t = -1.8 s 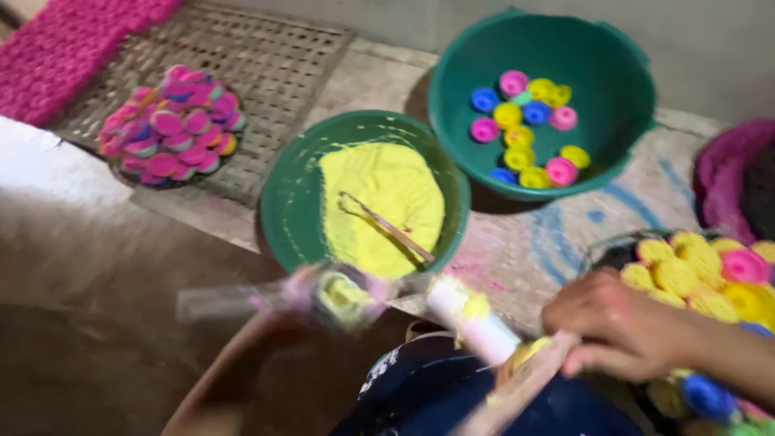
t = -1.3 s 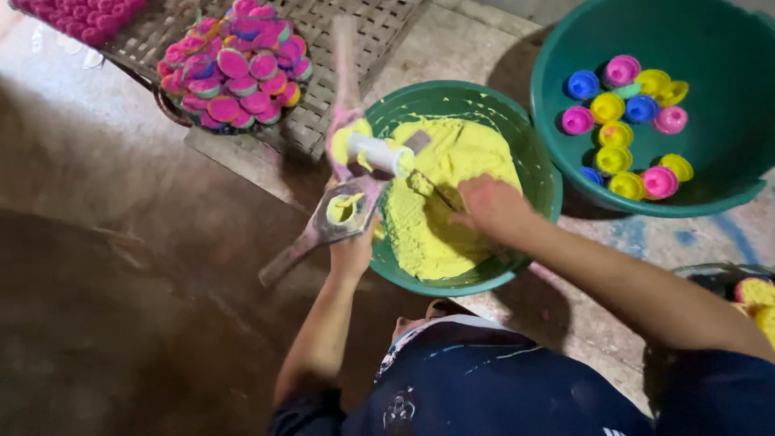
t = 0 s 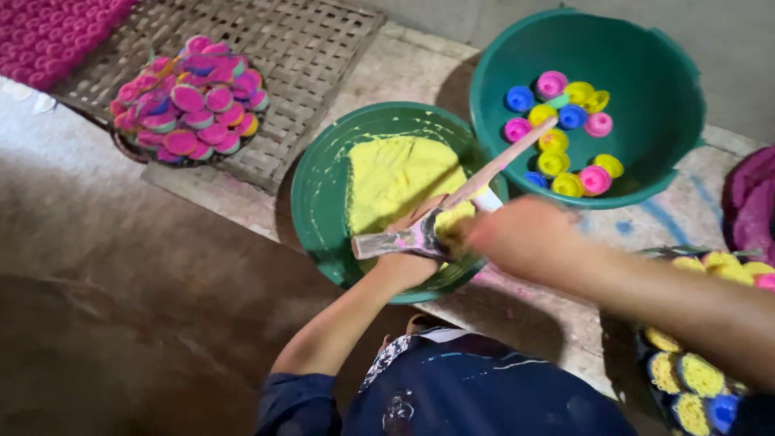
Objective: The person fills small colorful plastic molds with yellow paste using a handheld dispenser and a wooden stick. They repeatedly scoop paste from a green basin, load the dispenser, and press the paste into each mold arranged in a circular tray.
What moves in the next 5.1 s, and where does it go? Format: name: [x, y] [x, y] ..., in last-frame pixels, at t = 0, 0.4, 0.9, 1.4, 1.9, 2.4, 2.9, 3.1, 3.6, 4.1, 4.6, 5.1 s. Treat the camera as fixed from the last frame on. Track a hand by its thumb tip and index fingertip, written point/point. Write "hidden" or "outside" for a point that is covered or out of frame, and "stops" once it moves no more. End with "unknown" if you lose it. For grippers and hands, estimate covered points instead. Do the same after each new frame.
wooden hand press with brass cylinder: [442, 224] [443, 231] [399, 198] [410, 180] [417, 153] [712, 396] outside outside outside outside outside outside
wooden scooping stick: [460, 237] [489, 240] [459, 200] [456, 193] [440, 239] stops
left hand: [450, 253]/[444, 202] [439, 245]/[442, 193] [422, 206]/[400, 171] [427, 203]/[408, 156] [425, 197]/[429, 180] [670, 408]/[670, 373] outside outside [767, 286]/outside [755, 269]/[774, 292] [774, 272]/outside outside
right hand: [496, 242]/[490, 238] [544, 259]/[533, 245] [526, 239]/[503, 204] [484, 224]/[474, 197] [498, 224]/[501, 167] outside outside outside outside outside outside outside

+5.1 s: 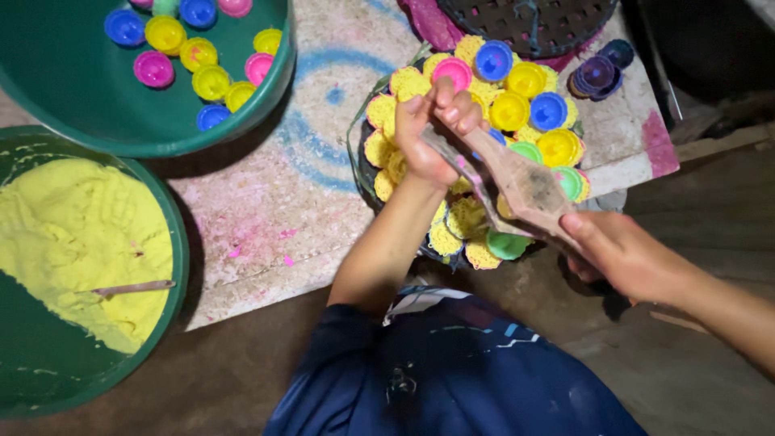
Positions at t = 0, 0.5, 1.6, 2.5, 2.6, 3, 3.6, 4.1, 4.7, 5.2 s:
wooden hand press with brass cylinder: [523, 194] [545, 175] [546, 144] [549, 139] [549, 146] [559, 143] [604, 121] outside outside outside
wooden scooping stick: [128, 288] [128, 288] [128, 288] [128, 288] [128, 288] [128, 288] [128, 288] [128, 288] [128, 288] [82, 280]
left hand: [413, 90]/[436, 102] [456, 192]/[465, 147] [443, 44]/[470, 77] [457, 45]/[481, 70] [463, 42]/[482, 69] [470, 44]/[504, 63] [462, 229]/[479, 182] outside outside outside
right hand: [561, 213]/[559, 250] [603, 215]/[565, 220] [582, 165]/[581, 204] [595, 160]/[589, 197] [598, 159]/[591, 195] [608, 167]/[596, 202] [649, 166]/[619, 186] outside outside [67, 310]/[51, 281]

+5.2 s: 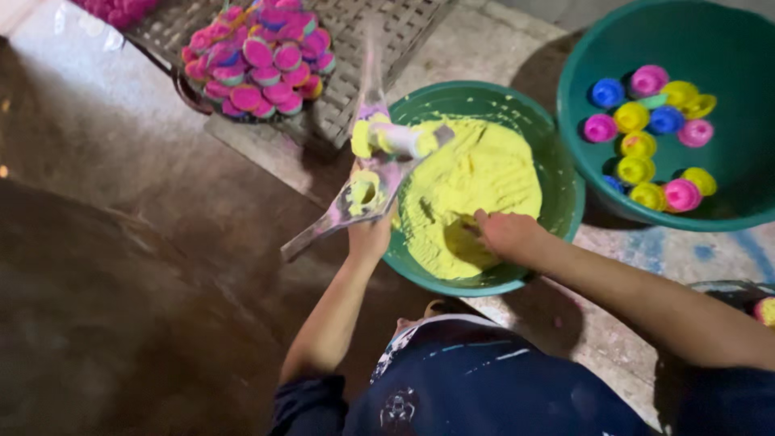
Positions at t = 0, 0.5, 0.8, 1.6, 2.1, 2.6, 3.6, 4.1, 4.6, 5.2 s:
wooden hand press with brass cylinder: [368, 173] [382, 183] [383, 172] [458, 208] [474, 235] [457, 221] [423, 161] [416, 153] [567, 258] outside
wooden scooping stick: [470, 225] [468, 232] [507, 272] [505, 237] [489, 255] [494, 245] [462, 223] [457, 225] [408, 238] [408, 238]
left hand: [397, 198]/[372, 162] [399, 193]/[381, 167] [403, 182]/[384, 153] [467, 231]/[466, 206] [479, 257]/[481, 216] [470, 236]/[474, 187] [433, 173]/[412, 134] [432, 155]/[385, 111] [523, 314]/[544, 300] outside
right hand: [485, 240]/[488, 217] [479, 250]/[482, 246] [540, 285]/[509, 271] [578, 271]/[565, 254] [539, 273]/[525, 255] [539, 272]/[531, 260] [489, 248]/[483, 212] [482, 253]/[474, 228] [673, 250]/[600, 183] outside

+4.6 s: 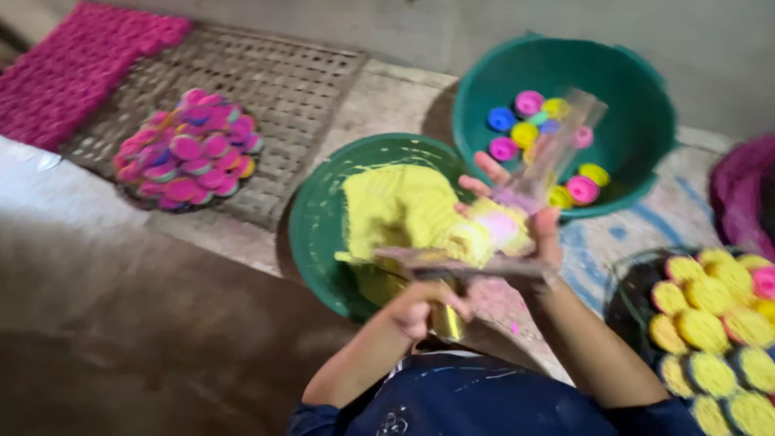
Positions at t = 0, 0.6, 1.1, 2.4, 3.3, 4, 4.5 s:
wooden hand press with brass cylinder: [478, 242] outside outside outside [774, 322] outside outside
round tray stacked with molds of yellow paste: [712, 339] [712, 339] [728, 356] [721, 363] [750, 360] stops
left hand: [458, 302]/[475, 285] outside [766, 413]/outside [698, 245]/[712, 229] [679, 235]/[697, 235] [695, 228]/[715, 233] [694, 218]/[711, 226]
right hand: [545, 213]/[489, 173] outside outside outside outside outside outside

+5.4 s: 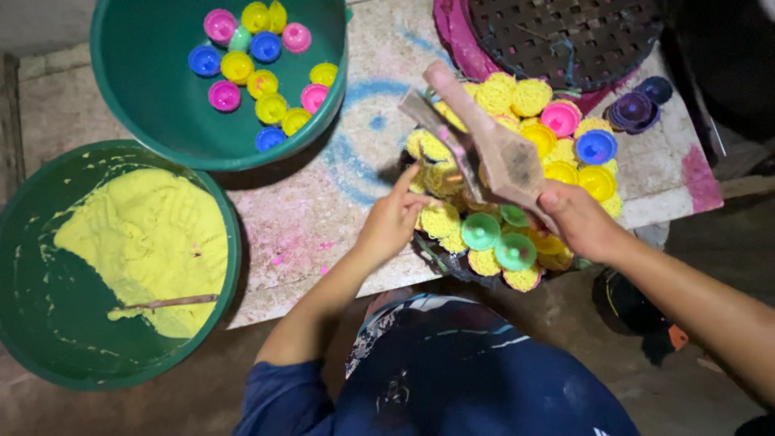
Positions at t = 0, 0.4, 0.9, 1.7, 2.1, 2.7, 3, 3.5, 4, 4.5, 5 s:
wooden hand press with brass cylinder: [499, 163] [520, 195] [517, 195] [511, 187] [520, 185] [536, 188] [564, 173] [650, 210] [653, 230] outside outside
round tray stacked with molds of yellow paste: [511, 179] [511, 179] [511, 179] [511, 179] [511, 179] [511, 179] [511, 179] [511, 169] [513, 170] [481, 144] [481, 144]
left hand: [422, 208]/[418, 168] [426, 151]/[450, 116] [421, 120]/[442, 142] [423, 111]/[440, 131] [433, 111]/[445, 130] [455, 133]/[492, 143] [478, 215]/[486, 174] [489, 247]/[481, 214] [499, 239]/[498, 206] outside/[567, 433] outside/[140, 435]
right hand: [551, 196]/[534, 218] [579, 211]/[556, 255] [562, 206]/[580, 254] [554, 202]/[559, 228] [564, 201]/[565, 222] [587, 202]/[583, 236] [615, 203]/[582, 218] [669, 259]/[610, 253] [661, 289]/[618, 276] outside/[596, 408] outside

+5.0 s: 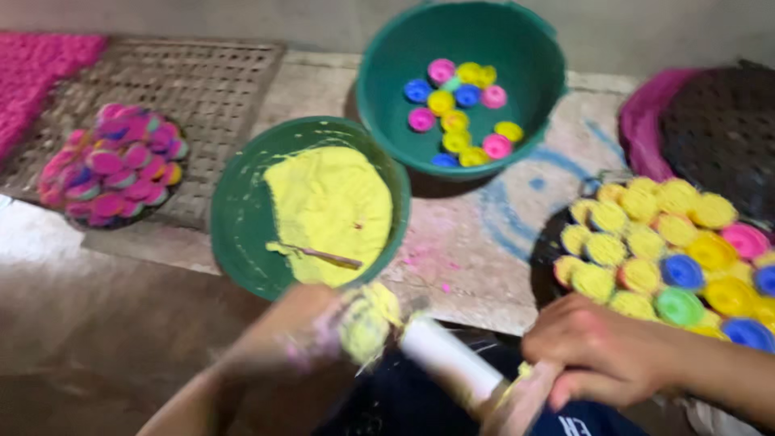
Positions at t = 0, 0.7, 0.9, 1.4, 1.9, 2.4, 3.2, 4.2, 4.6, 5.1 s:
wooden hand press with brass cylinder: [436, 357] [282, 210] [268, 205] [280, 200] [285, 163] [336, 157] [268, 152] [273, 173] [248, 171] [254, 161]
wooden scooping stick: [321, 256] [350, 229] [355, 212] [375, 148] [382, 179] [386, 172] [358, 211] [343, 184] [322, 182] [342, 206]
left hand: [379, 308]/[393, 288] [303, 234]/[282, 206] [283, 239]/[282, 217] [278, 244]/[292, 213] [315, 195]/[316, 179] [363, 191]/[365, 188] [280, 151]/[219, 127] [292, 181]/[235, 145] [278, 174]/[235, 155] [279, 176]/[247, 144]
right hand: [546, 402]/[550, 362] [337, 240]/[337, 230] [379, 215]/[371, 208] [405, 160]/[378, 132] [379, 192]/[371, 167] [381, 194]/[378, 171] [367, 217]/[353, 195] [371, 193]/[337, 174] [360, 204]/[320, 173] [360, 216]/[345, 205]

